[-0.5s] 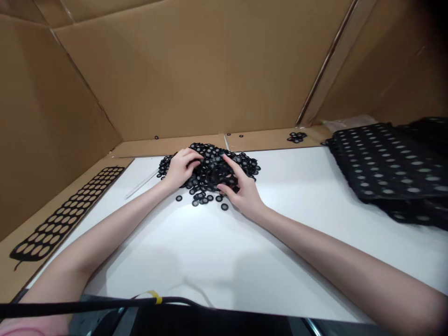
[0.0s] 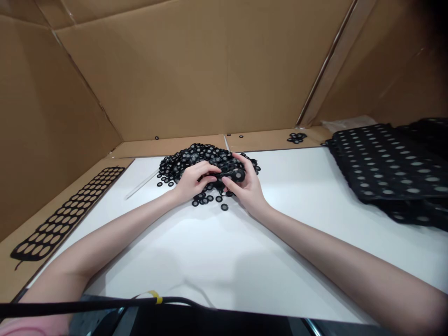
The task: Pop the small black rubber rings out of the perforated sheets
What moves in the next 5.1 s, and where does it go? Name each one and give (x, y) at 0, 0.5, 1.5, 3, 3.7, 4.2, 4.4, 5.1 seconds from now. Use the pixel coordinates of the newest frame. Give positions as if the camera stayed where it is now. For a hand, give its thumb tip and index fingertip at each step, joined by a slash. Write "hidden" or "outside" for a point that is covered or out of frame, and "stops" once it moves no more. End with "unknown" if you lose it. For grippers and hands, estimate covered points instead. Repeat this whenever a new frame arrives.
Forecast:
left hand: (216, 178)/(220, 173) (217, 174)/(217, 169) (220, 183)/(226, 179) (220, 185)/(224, 181) (220, 183)/(223, 184) (222, 187)/(222, 185) (222, 187)/(223, 187) (217, 181)/(223, 184)
right hand: (224, 178)/(233, 154) (220, 185)/(229, 155) (220, 187)/(230, 152) (224, 188)/(228, 155) (224, 190)/(223, 155) (224, 189)/(221, 160) (225, 191)/(220, 163) (226, 190)/(217, 168)

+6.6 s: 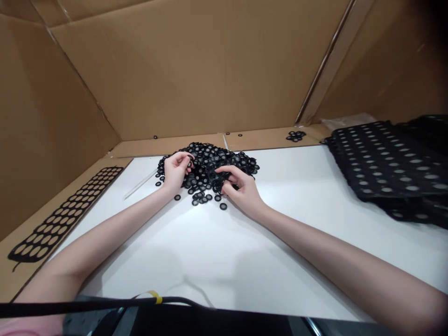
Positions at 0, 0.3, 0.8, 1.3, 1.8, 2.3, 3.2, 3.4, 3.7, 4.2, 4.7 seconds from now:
black rubber lattice sheet: (208, 172) (214, 171) (218, 169) (221, 172) (221, 174) stops
left hand: (194, 157)/(196, 160) (206, 166)/(213, 164) (221, 180)/(228, 175) (217, 180)/(222, 175) (221, 182)/(223, 176) (219, 182)/(221, 183) (215, 177)/(220, 181) (221, 181)/(226, 178) (219, 178)/(222, 174) (218, 178)/(221, 175) (218, 181)/(222, 185)
right hand: (227, 186)/(217, 173) (226, 184)/(223, 158) (225, 185)/(223, 155) (224, 183)/(224, 160) (222, 184)/(223, 163) (221, 187)/(219, 165) (219, 188)/(217, 170) (219, 188)/(219, 169) (221, 184)/(223, 169) (223, 183)/(224, 168) (223, 186)/(220, 172)

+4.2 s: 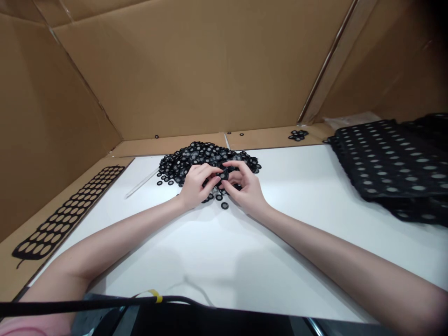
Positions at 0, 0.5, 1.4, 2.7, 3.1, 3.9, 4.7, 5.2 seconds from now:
black rubber lattice sheet: (222, 175) (222, 175) (221, 176) (212, 173) (212, 173) (209, 152) (188, 168) (195, 176)
left hand: (219, 177)/(222, 174) (219, 180)/(223, 184) (219, 178)/(223, 179) (202, 162)/(204, 164) (203, 165)/(209, 161) (201, 133)/(199, 136) (174, 143)/(172, 144) (184, 151)/(181, 143)
right hand: (224, 182)/(225, 167) (223, 186)/(221, 171) (223, 185)/(221, 170) (225, 188)/(220, 180) (224, 184)/(222, 180) (215, 203)/(207, 206) (212, 208)/(202, 212) (210, 208)/(204, 212)

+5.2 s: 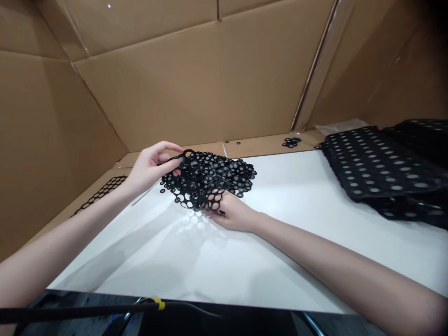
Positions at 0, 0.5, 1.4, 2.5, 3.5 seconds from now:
black rubber lattice sheet: (194, 183) (194, 185) (194, 193) (198, 195) (198, 198)
left hand: (184, 161)/(181, 154) (186, 163)/(182, 160) (190, 177)/(183, 171) (191, 184)/(193, 174) (192, 186)/(202, 169)

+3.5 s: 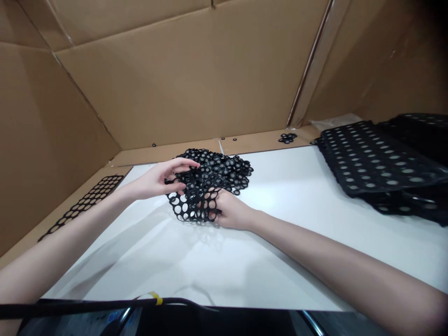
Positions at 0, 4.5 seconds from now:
right hand: (210, 213)/(208, 218) (206, 208)/(197, 211)

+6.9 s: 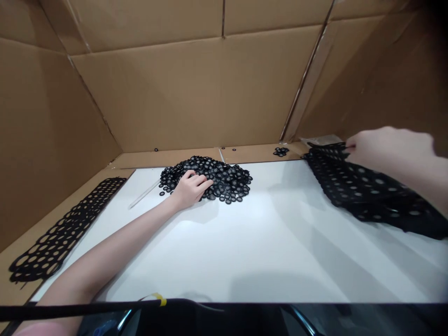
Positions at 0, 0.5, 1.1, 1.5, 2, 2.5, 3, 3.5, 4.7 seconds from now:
black rubber sheet filled with rings: (343, 175) (243, 229) (179, 234) (179, 233) (180, 234) (185, 235) stops
white plastic stick: (145, 194) (145, 194) (145, 194) (147, 191) (193, 193) (198, 210) (196, 208) (200, 192) (195, 209)
left hand: (204, 185)/(211, 184) (200, 236)/(212, 221) (152, 216)/(143, 215) (148, 199)/(133, 199) (200, 198)/(192, 192) (218, 217)/(216, 215) (218, 209)/(217, 211) (210, 188)/(215, 194) (214, 207)/(219, 212)
right hand: (339, 146)/(343, 155) (270, 157)/(271, 164) (216, 213)/(221, 216) (221, 217)/(224, 215) (225, 215)/(224, 213) (225, 209)/(225, 213) (225, 213)/(227, 213) (225, 213)/(227, 213) (226, 214)/(218, 204)

